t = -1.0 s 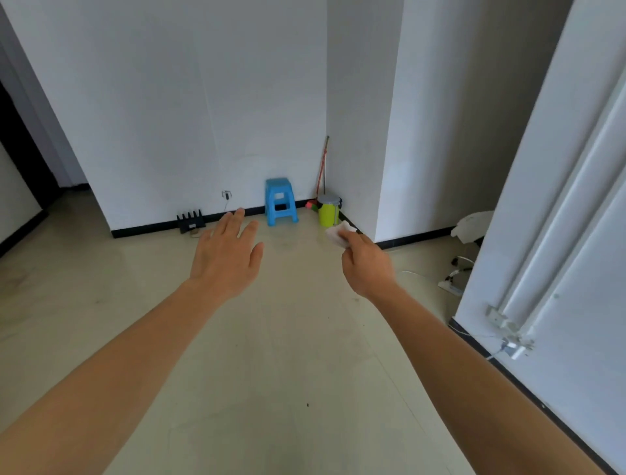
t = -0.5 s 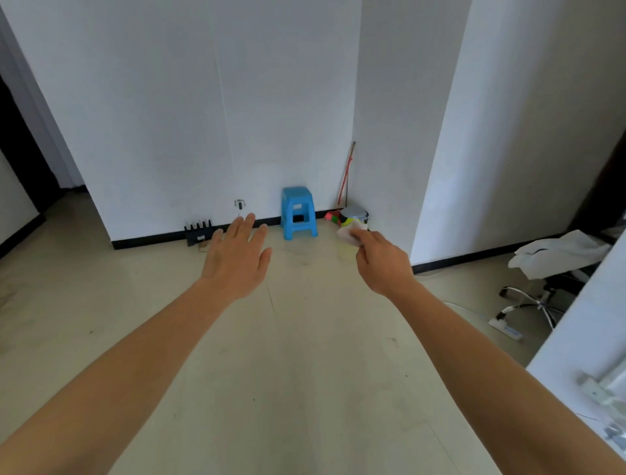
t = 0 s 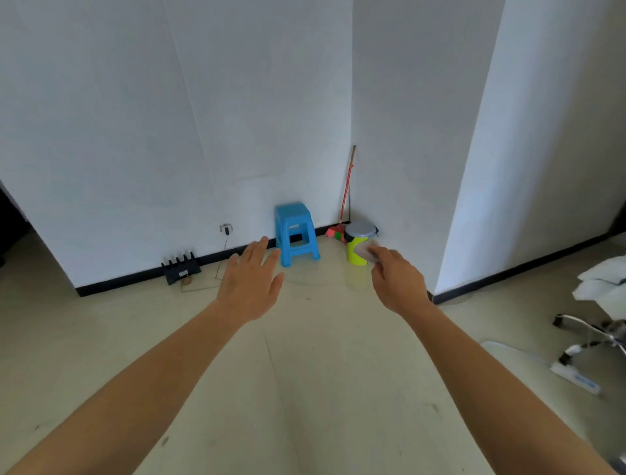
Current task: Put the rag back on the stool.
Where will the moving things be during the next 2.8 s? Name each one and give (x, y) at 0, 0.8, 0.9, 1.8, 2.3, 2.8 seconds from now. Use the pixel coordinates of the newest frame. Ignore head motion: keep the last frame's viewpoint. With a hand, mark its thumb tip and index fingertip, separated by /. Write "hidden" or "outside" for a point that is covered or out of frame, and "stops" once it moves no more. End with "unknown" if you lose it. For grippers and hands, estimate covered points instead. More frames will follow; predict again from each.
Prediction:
pale pink rag: (367, 251) (303, 159) (305, 157) (294, 154) (295, 179) (295, 211)
left hand: (281, 271)/(275, 245) (260, 165)/(258, 156) (265, 163)/(263, 155) (273, 159)/(271, 156) (278, 188)/(279, 187) (282, 217)/(284, 214)
right hand: (381, 263)/(374, 245) (308, 162)/(306, 159) (310, 160)/(309, 157) (296, 156)/(295, 155) (295, 180)/(294, 180) (294, 215)/(295, 213)

